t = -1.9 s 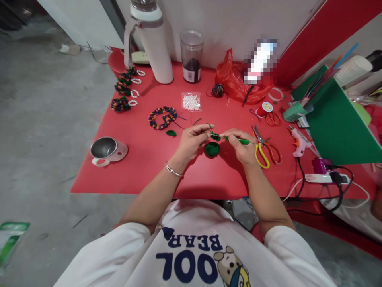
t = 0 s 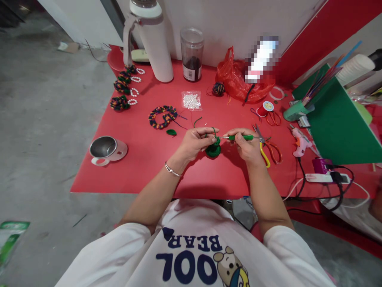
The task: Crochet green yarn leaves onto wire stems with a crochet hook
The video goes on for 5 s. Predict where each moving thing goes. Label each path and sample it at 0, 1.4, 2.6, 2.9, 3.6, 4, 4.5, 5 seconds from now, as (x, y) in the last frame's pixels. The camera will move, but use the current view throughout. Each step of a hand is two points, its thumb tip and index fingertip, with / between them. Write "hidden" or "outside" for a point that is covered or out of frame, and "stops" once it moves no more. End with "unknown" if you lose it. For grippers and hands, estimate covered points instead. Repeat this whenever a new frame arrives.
green-handled crochet hook: (239, 137) (225, 141) (245, 143) (244, 140) (239, 141) (238, 140) (234, 143) (233, 150)
green crochet leaf on wire: (217, 141) (213, 134) (213, 146) (216, 144) (216, 138) (216, 138) stops
left hand: (220, 141)/(218, 131) (215, 134)/(213, 125) (212, 148)/(218, 139) (219, 146)/(219, 137) (217, 140)/(218, 130) (217, 138)/(218, 129) (215, 138)/(215, 128) (218, 135)/(215, 124)
right hand: (234, 134)/(228, 134) (214, 145)/(211, 140) (231, 148)/(227, 146) (235, 141)/(226, 142) (227, 138)/(223, 139) (226, 138)/(223, 139) (223, 139)/(219, 140) (218, 145)/(216, 140)

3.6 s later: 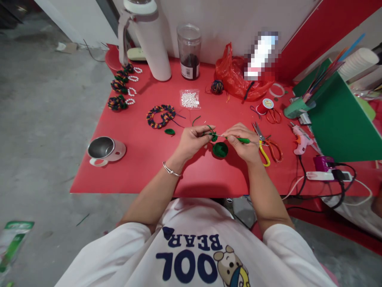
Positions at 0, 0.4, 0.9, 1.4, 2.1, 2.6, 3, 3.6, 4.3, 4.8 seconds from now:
green-handled crochet hook: (238, 140) (237, 139) (233, 142) (232, 149) (235, 146) (240, 144) (245, 145) (246, 144) (251, 142) (244, 139)
green crochet leaf on wire: (214, 137) (214, 137) (213, 135) (213, 134) (212, 135) (211, 140) (209, 144) (212, 143) (204, 144) (210, 140)
left hand: (216, 139)/(216, 129) (216, 136)/(216, 128) (214, 137)/(214, 126) (216, 133)/(214, 123) (212, 135)/(212, 127) (210, 141)/(217, 133) (209, 145)/(220, 138) (214, 146)/(218, 135) (206, 146)/(218, 137) (212, 141)/(215, 135)
right hand: (226, 136)/(222, 138) (225, 137)/(221, 138) (221, 138)/(217, 139) (216, 144)/(214, 139) (218, 145)/(215, 139) (225, 143)/(221, 142) (229, 145)/(225, 146) (229, 144)/(225, 144) (235, 145)/(230, 144) (233, 140)/(227, 138)

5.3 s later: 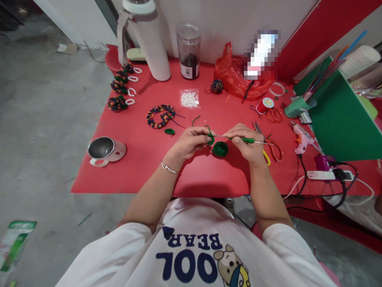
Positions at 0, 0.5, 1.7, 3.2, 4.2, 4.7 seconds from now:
green-handled crochet hook: (243, 140) (242, 141) (242, 136) (244, 135) (239, 133) (240, 132)
left hand: (212, 141)/(213, 137) (213, 142)/(211, 139) (217, 142)/(218, 135) (219, 138)/(216, 136) (219, 142)/(218, 134) (220, 135)/(216, 134)
right hand: (230, 139)/(225, 138) (228, 141)/(224, 140) (231, 131)/(226, 133) (232, 130)/(228, 134) (234, 124)/(229, 130) (235, 121)/(231, 128)

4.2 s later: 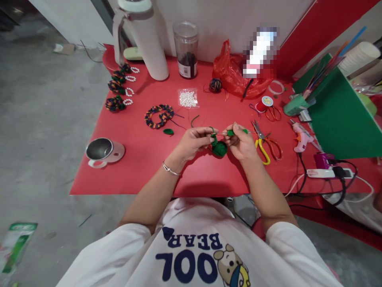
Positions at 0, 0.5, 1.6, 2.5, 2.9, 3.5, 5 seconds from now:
green-handled crochet hook: (238, 132) (239, 131) (240, 131) (240, 131) (240, 132) (236, 134) (231, 140)
left hand: (218, 142)/(217, 133) (219, 135)/(215, 134) (219, 133)/(216, 135) (219, 132)/(214, 135) (218, 131)/(214, 134) (219, 137)/(213, 131) (212, 134)/(210, 125)
right hand: (233, 123)/(228, 129) (234, 120)/(230, 127) (233, 121)/(230, 128) (233, 121)/(230, 128) (233, 122)/(230, 128) (228, 129)/(224, 130) (221, 141)/(215, 136)

